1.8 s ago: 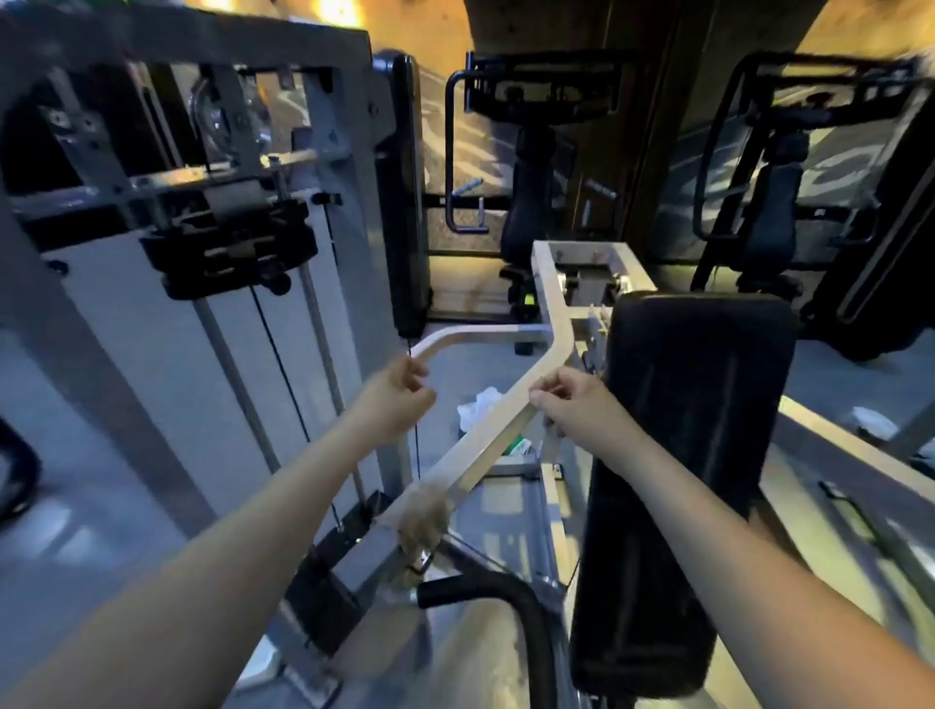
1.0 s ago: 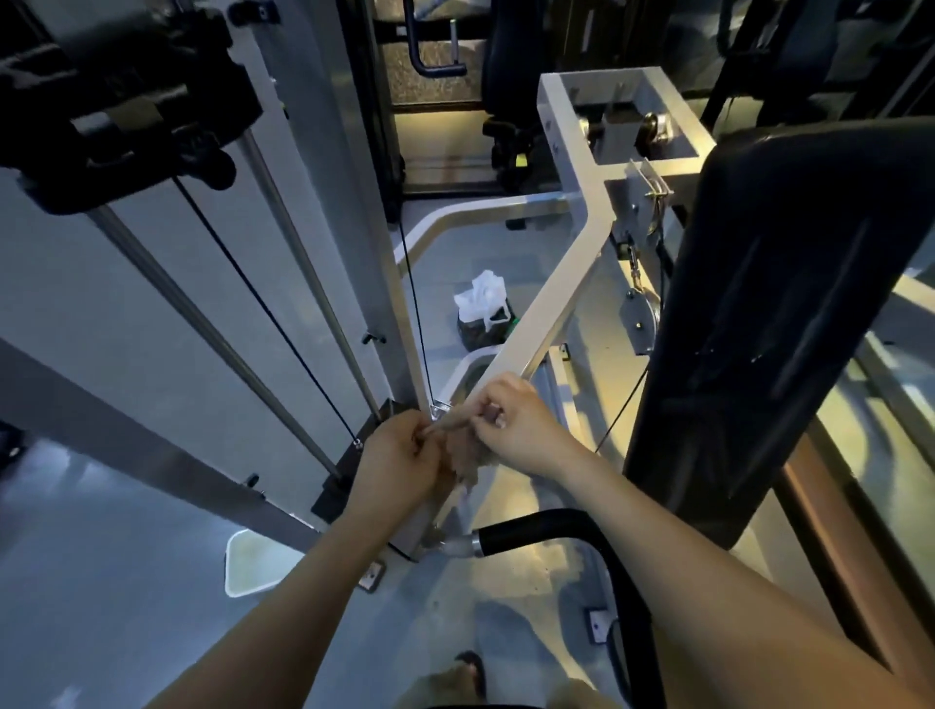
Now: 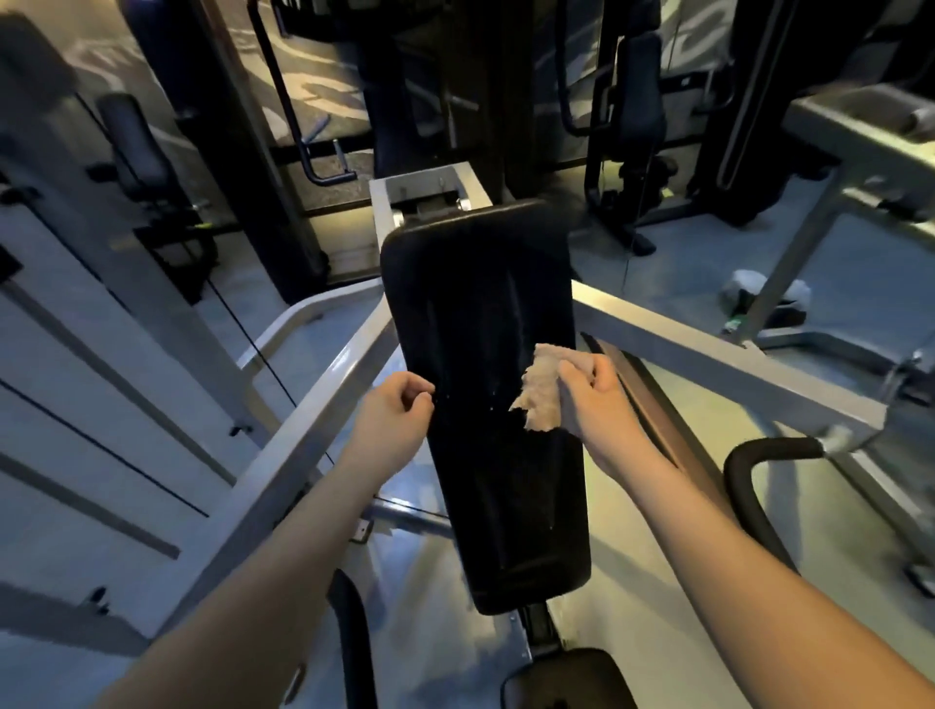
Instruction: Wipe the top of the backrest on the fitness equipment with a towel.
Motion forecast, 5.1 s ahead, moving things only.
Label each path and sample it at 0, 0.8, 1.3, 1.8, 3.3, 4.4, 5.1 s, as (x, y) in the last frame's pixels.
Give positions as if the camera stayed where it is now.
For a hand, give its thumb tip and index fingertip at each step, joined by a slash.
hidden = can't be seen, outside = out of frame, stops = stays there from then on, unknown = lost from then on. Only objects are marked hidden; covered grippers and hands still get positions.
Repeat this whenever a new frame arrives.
small beige towel: (542, 389) (516, 183) (488, 187) (460, 191) (571, 296) (536, 278) (507, 245)
left hand: (422, 395)/(433, 395) (396, 205)/(403, 213) (396, 207)/(405, 234) (395, 208)/(405, 236) stops
right hand: (557, 360)/(559, 363) (530, 212)/(521, 186) (468, 204)/(475, 220) (473, 211)/(464, 210) (583, 277)/(555, 293) (551, 331)/(531, 280) (540, 269)/(515, 246)

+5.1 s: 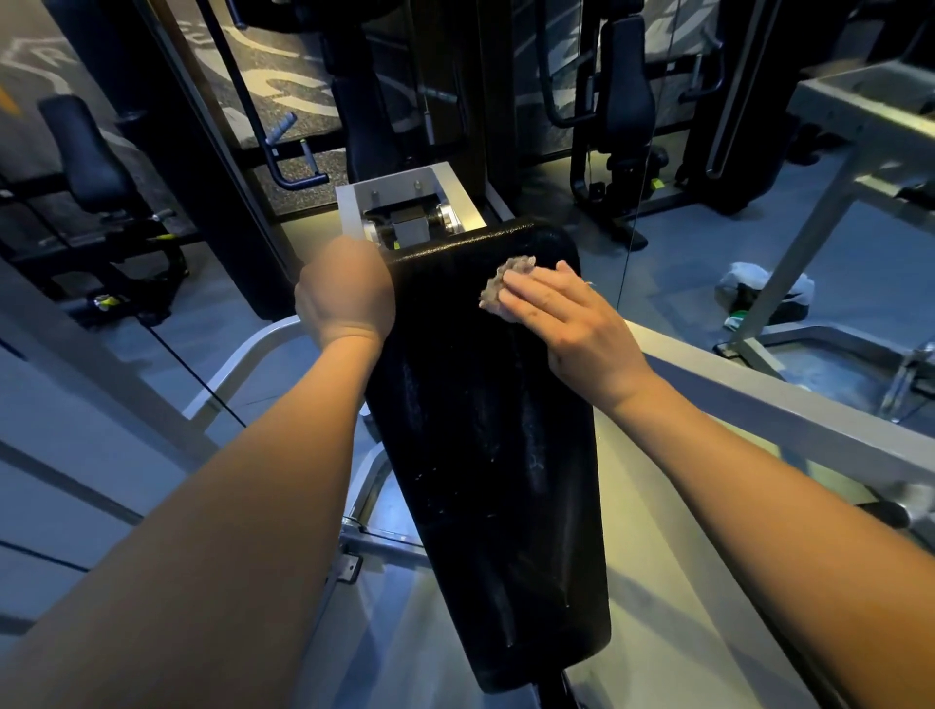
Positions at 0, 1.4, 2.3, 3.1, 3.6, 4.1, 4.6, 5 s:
small beige towel: (505, 287) (538, 228) (567, 230) (582, 302) (590, 341) (588, 321) (585, 298) (585, 312)
left hand: (347, 246)/(363, 269) (346, 242)/(363, 270) (353, 246)/(368, 264) (371, 239)/(375, 278) (364, 241)/(367, 279) stops
right hand: (548, 309)/(513, 280) (554, 226)/(538, 204) (587, 226)/(562, 211) (594, 364)/(568, 361) (598, 348)/(571, 341) (593, 368)/(569, 369) (602, 295)/(583, 273) (602, 312)/(580, 327)

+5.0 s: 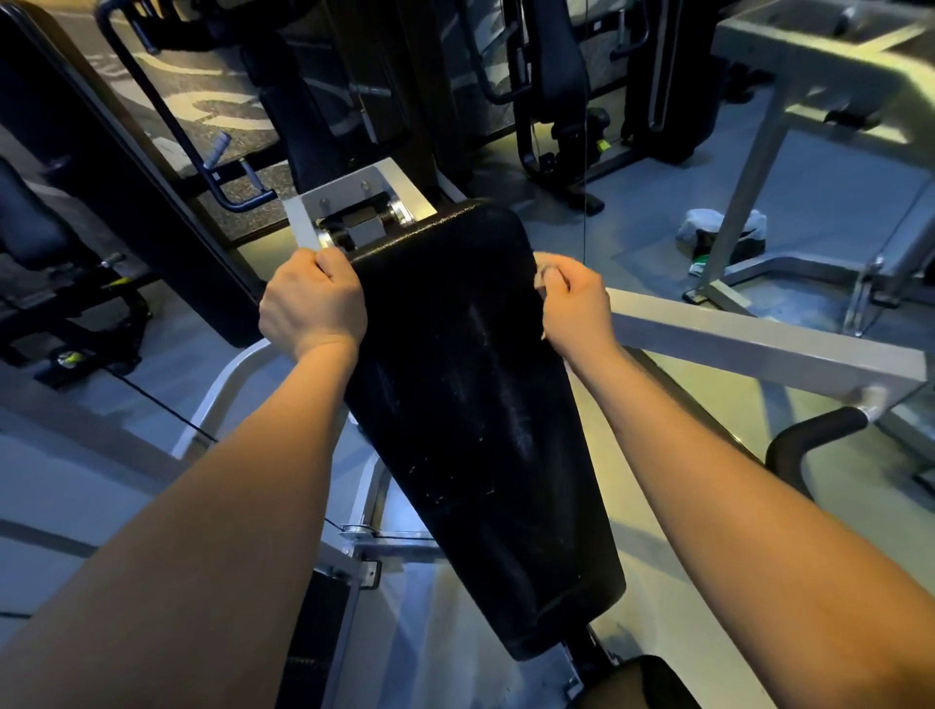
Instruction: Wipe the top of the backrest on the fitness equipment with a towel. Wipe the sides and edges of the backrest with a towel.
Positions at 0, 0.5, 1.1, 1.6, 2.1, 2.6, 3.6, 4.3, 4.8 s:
small beige towel: (541, 281) (442, 191) (385, 230) (336, 263) (272, 304) (265, 324) (345, 299) (358, 380) (367, 423)
left hand: (309, 252)/(321, 280) (295, 260)/(327, 253) (274, 295)/(312, 310) (332, 361)/(313, 317) (226, 402)/(247, 392) (198, 429)/(220, 416) (331, 273)/(319, 254) (305, 377)/(327, 367) (328, 412)/(368, 427)
right hand: (556, 278)/(538, 296) (466, 204)/(440, 193) (425, 260)/(389, 239) (358, 267)/(341, 265) (279, 298)/(287, 295) (319, 351)/(288, 348) (396, 271)/(384, 226) (376, 281)/(391, 233) (376, 283)/(393, 232)

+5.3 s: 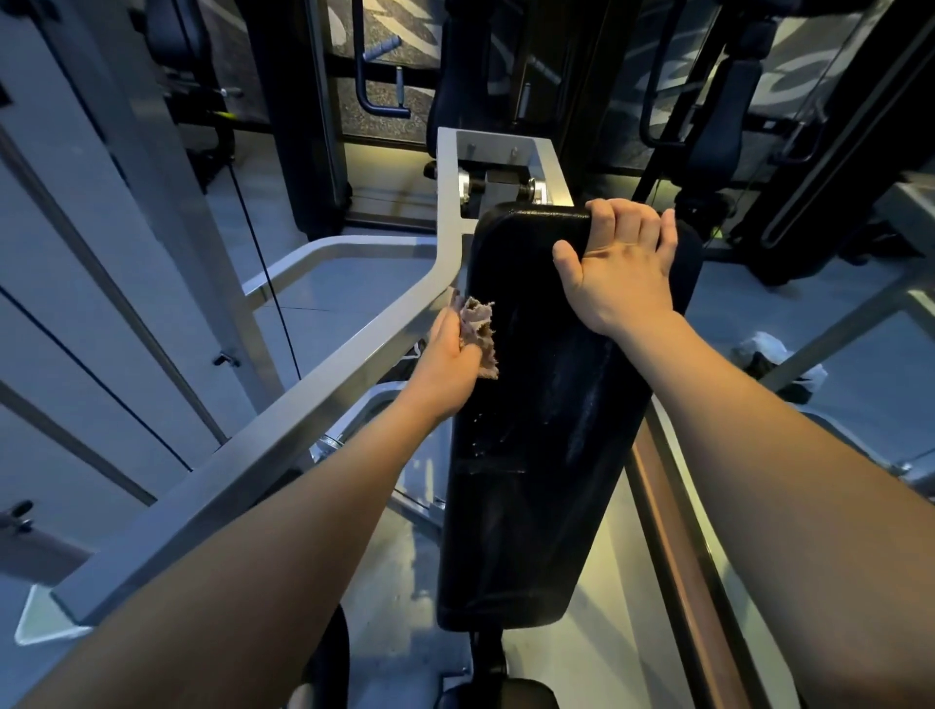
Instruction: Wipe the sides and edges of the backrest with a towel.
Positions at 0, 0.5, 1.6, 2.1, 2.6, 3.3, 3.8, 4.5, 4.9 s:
small beige towel: (476, 335) (462, 311) (452, 384) (459, 383) (493, 267) (505, 307) (557, 238) (569, 245) (539, 388)
left hand: (471, 344)/(469, 305) (462, 323)/(466, 287) (441, 408)/(463, 416) (447, 389)/(450, 406) (487, 283)/(485, 276) (478, 336)/(494, 322) (530, 245)/(546, 237) (536, 267)/(562, 251) (514, 395)/(531, 396)
right hand: (564, 242)/(595, 209) (564, 244)/(597, 210) (565, 244)/(597, 210) (566, 245)/(597, 211) (566, 245)/(599, 211) (573, 247)/(604, 199) (597, 278)/(622, 204) (605, 334)/(635, 260) (605, 403)/(608, 366)

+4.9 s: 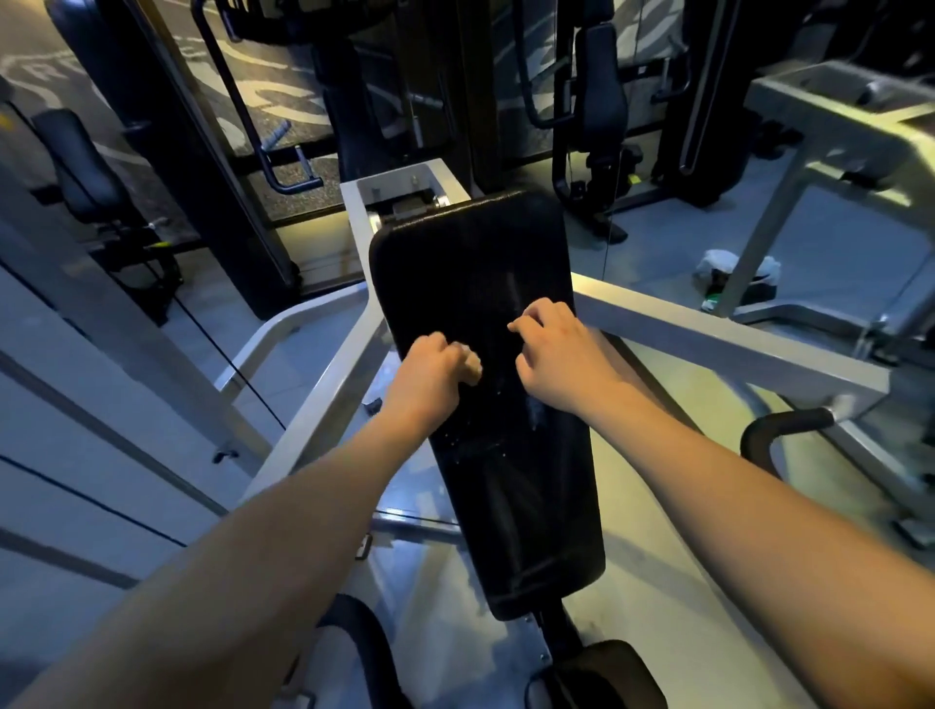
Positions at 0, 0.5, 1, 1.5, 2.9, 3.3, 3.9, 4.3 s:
small beige towel: (469, 363) (465, 366) (442, 414) (367, 395) (492, 212) (480, 218) (521, 207) (478, 234)
left hand: (450, 375)/(465, 372) (450, 392)/(463, 374) (433, 404)/(438, 394) (367, 351)/(372, 352) (381, 207)/(395, 210) (380, 209)/(394, 212) (385, 212)/(397, 214) (387, 212)/(395, 215)
right hand: (520, 352)/(515, 322) (532, 396)/(523, 387) (446, 406)/(452, 386) (374, 376)/(374, 369) (499, 227)/(513, 200) (484, 220)/(501, 199) (529, 207)/(535, 204) (486, 239)/(502, 211)

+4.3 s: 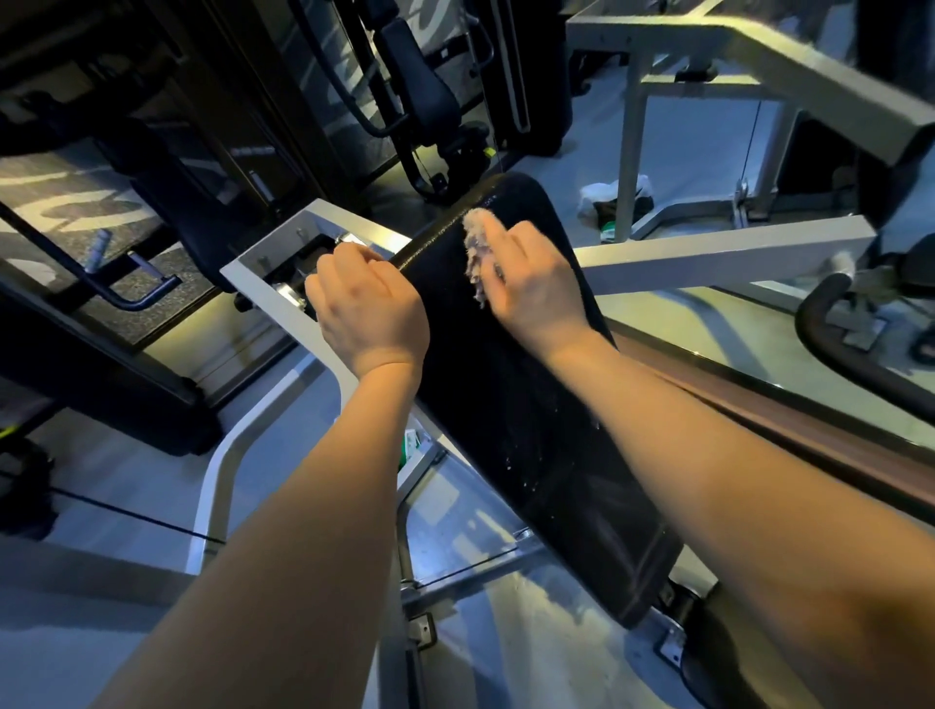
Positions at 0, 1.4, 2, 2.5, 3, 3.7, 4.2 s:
small beige towel: (476, 249) (556, 260) (562, 285) (573, 301) (567, 312) (506, 393) (523, 402)
right hand: (492, 250)/(492, 211) (578, 236)/(577, 260) (590, 249)/(592, 271) (617, 263)/(618, 282) (605, 274)/(606, 295) (517, 371)/(528, 392) (534, 383)/(544, 403)

